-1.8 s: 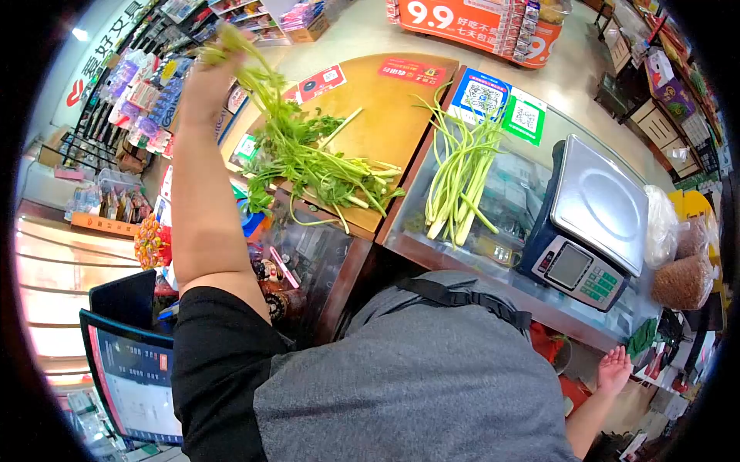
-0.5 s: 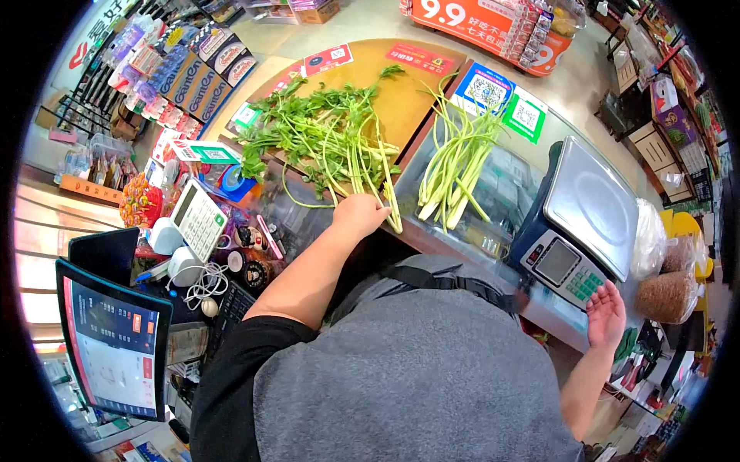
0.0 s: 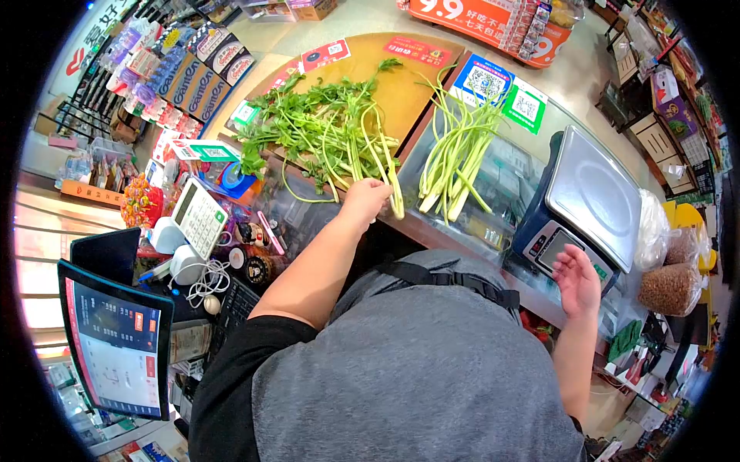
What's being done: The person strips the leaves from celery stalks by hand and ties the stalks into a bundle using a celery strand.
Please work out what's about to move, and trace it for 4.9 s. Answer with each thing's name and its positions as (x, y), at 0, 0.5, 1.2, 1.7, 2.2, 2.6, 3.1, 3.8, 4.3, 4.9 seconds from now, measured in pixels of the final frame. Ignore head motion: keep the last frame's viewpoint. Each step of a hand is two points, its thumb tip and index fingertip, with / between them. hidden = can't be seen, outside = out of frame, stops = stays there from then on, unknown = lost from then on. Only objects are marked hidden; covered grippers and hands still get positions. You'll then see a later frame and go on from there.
celery stalk with pale base: (386, 169) (411, 171) (430, 159) (431, 178) (472, 197) (472, 215) (415, 172) (409, 183) (421, 174) (461, 141)
thin yellowish celery strand: hidden hidden hidden hidden (584, 263) (624, 370) hidden hidden hidden hidden
left hand: (391, 191)/(388, 194) (434, 198)/(438, 202) (351, 134)/(351, 133) (414, 126)/(417, 124) (571, 268)/(575, 260) (561, 229)/(558, 227) (466, 177)/(463, 182) (454, 200)/(432, 192) (443, 192)/(435, 176) (461, 154)/(468, 134)
right hand: (580, 253)/(568, 246) (443, 207)/(431, 203) (468, 200)/(458, 185) (471, 202)/(475, 179) (586, 267)/(588, 256) (628, 366)/(629, 362) (593, 395)/(594, 394) (566, 387)/(561, 387) (591, 320)/(587, 310) (476, 219)/(472, 205)

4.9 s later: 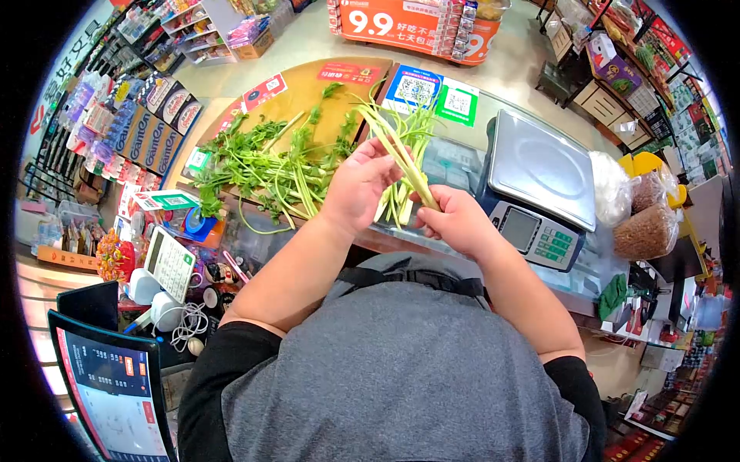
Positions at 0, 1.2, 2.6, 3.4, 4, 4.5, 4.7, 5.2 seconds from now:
celery stalk with pale base: (395, 148) (418, 171) (431, 170) (395, 161) (409, 159) (416, 161) stops
left hand: (390, 157)/(393, 139) (423, 198)/(426, 169) (407, 210)/(419, 184) (404, 144)/(413, 138) (423, 156)/(424, 152) (426, 158)/(425, 156) unknown
right hand: (419, 215)/(413, 203) (431, 188)/(431, 190) (450, 183)/(440, 181) (394, 214)/(396, 213) (458, 170)/(464, 158) (464, 169)/(467, 163) stops

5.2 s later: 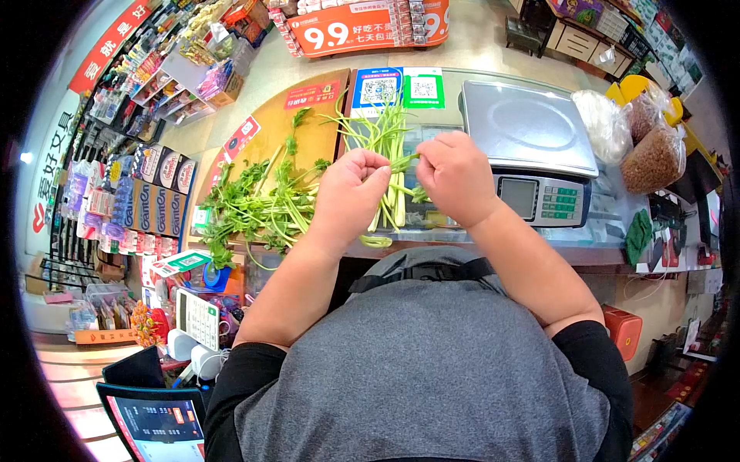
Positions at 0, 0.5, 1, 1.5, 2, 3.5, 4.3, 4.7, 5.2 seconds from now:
celery stalk with pale base: (372, 173) (350, 165) (351, 158) (360, 164) (374, 175) (304, 161) (301, 156) (311, 138) (307, 139)
handful of celery leaves: hidden (469, 163) hidden hidden hidden (405, 161) (456, 163) (417, 194) (416, 182)
left hand: (388, 170)/(388, 167) (364, 163)/(367, 161) (363, 150)/(362, 159) (373, 158)/(374, 165) (389, 173)/(387, 179) (325, 157)/(325, 165) (318, 156)/(318, 166) (319, 139)/(319, 150) (321, 139)/(320, 149)
right hand: (425, 162)/(426, 159) (461, 135)/(458, 144) (397, 183)/(386, 162) (392, 173)/(386, 175) (407, 177)/(409, 181) (397, 163)/(398, 160) (454, 137)/(452, 142) (394, 173)/(385, 163) (391, 174)/(384, 174)

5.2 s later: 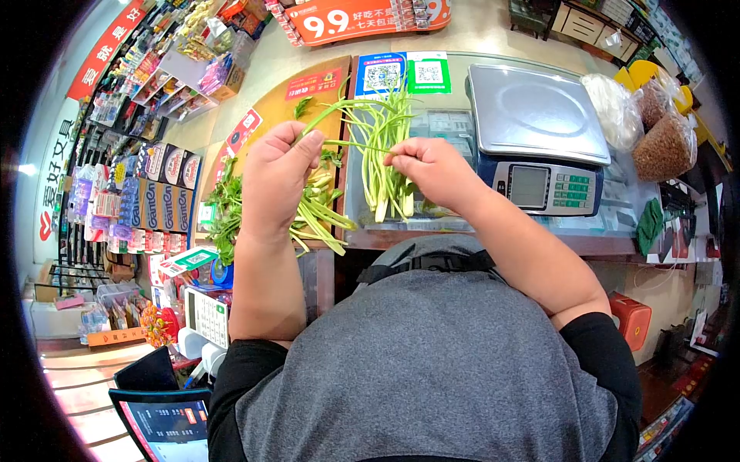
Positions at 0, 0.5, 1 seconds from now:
celery stalk with pale base: (305, 133) (325, 140) (287, 156)
handful of celery leaves: (423, 173) (422, 161) (436, 199)
left hand: (319, 133)/(318, 144) (342, 138)/(341, 146) (269, 88)/(283, 92)
right hand: (396, 166)/(389, 165) (421, 135)/(415, 136) (418, 179)/(420, 187)

